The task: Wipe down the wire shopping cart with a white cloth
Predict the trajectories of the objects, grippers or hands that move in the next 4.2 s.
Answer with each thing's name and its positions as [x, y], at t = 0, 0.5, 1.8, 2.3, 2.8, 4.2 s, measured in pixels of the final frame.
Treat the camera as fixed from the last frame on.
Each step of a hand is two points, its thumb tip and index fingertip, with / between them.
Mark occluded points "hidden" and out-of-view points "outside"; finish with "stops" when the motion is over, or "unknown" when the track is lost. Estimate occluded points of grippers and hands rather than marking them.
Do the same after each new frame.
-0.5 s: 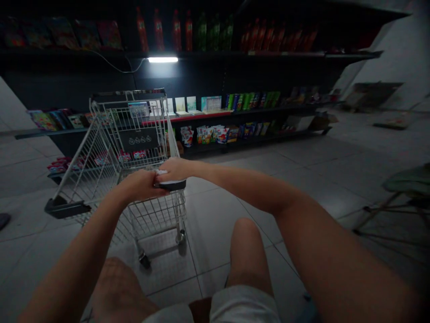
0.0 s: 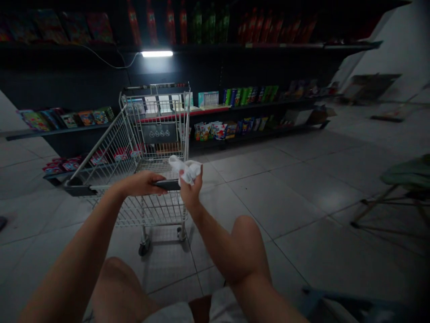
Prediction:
wire shopping cart: [144, 161] [161, 155] [160, 155] [160, 155] [161, 158] [164, 155]
white cloth: [185, 170] [186, 201] [170, 183] [171, 179] hidden [185, 191]
left hand: [164, 193]/[162, 192] [165, 197]/[161, 195] [167, 199]/[149, 195] [163, 205]/[144, 198] [149, 193]/[139, 196] [170, 186]/[163, 188]
right hand: [183, 169]/[184, 162] [174, 203]/[177, 200] [164, 183]/[170, 181] [175, 173]/[176, 169] unknown

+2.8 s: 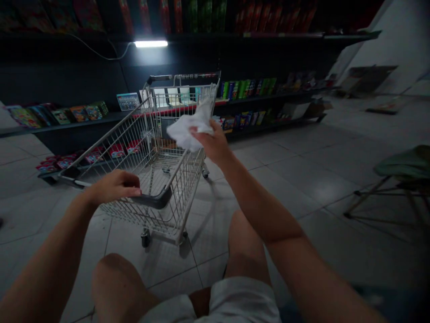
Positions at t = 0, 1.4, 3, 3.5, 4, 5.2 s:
wire shopping cart: [158, 154] [161, 152] [152, 151] [149, 154] [153, 156] [143, 154]
white cloth: hidden [183, 188] [173, 176] [156, 185] [151, 182] hidden
left hand: [146, 191]/[136, 194] [167, 183]/[161, 186] [143, 189]/[139, 193] [137, 193]/[132, 192] [135, 197]/[128, 195] [139, 196]/[130, 194]

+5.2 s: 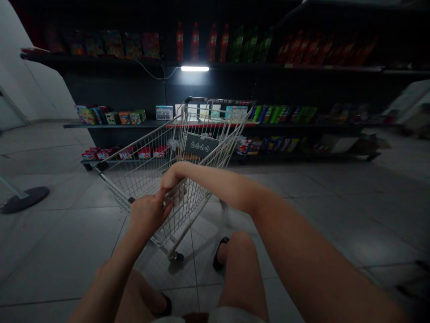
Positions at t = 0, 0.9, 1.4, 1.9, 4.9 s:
wire shopping cart: [178, 166] [167, 166] [165, 168] [166, 169] [169, 171]
white cloth: hidden [158, 167] [162, 180] [153, 164] hidden
left hand: [169, 202]/[161, 197] [136, 200]/[123, 206] [123, 198]/[107, 208] [121, 191]/[108, 199] [165, 170]/[155, 178]

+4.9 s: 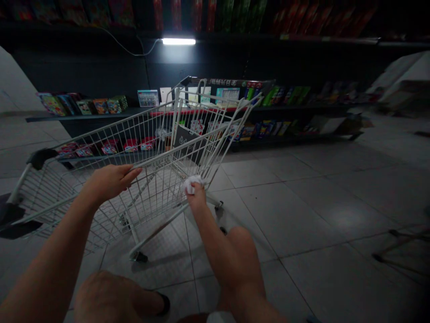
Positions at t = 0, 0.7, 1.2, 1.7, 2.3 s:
wire shopping cart: [148, 170] [144, 169] [140, 170] [125, 169] [117, 168]
white cloth: hidden [238, 134] [207, 163] [226, 125] [246, 95]
left hand: [141, 171]/[131, 181] [140, 172]/[130, 181] [133, 173]/[126, 181] [92, 177]/[88, 181] [192, 138]/[178, 146]

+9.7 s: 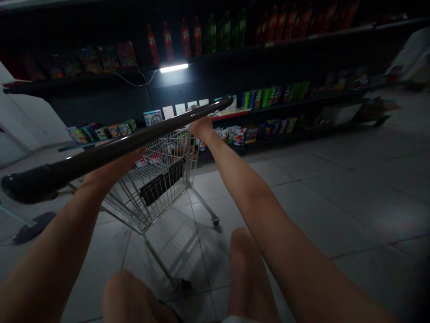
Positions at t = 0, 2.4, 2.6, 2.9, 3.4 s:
white cloth: [193, 126] [147, 226] [158, 200] [166, 147] [189, 144]
right hand: [190, 120]/[185, 117] [149, 213]/[149, 217] [159, 194]/[160, 199] [162, 151]/[160, 143] [185, 155]/[179, 144]

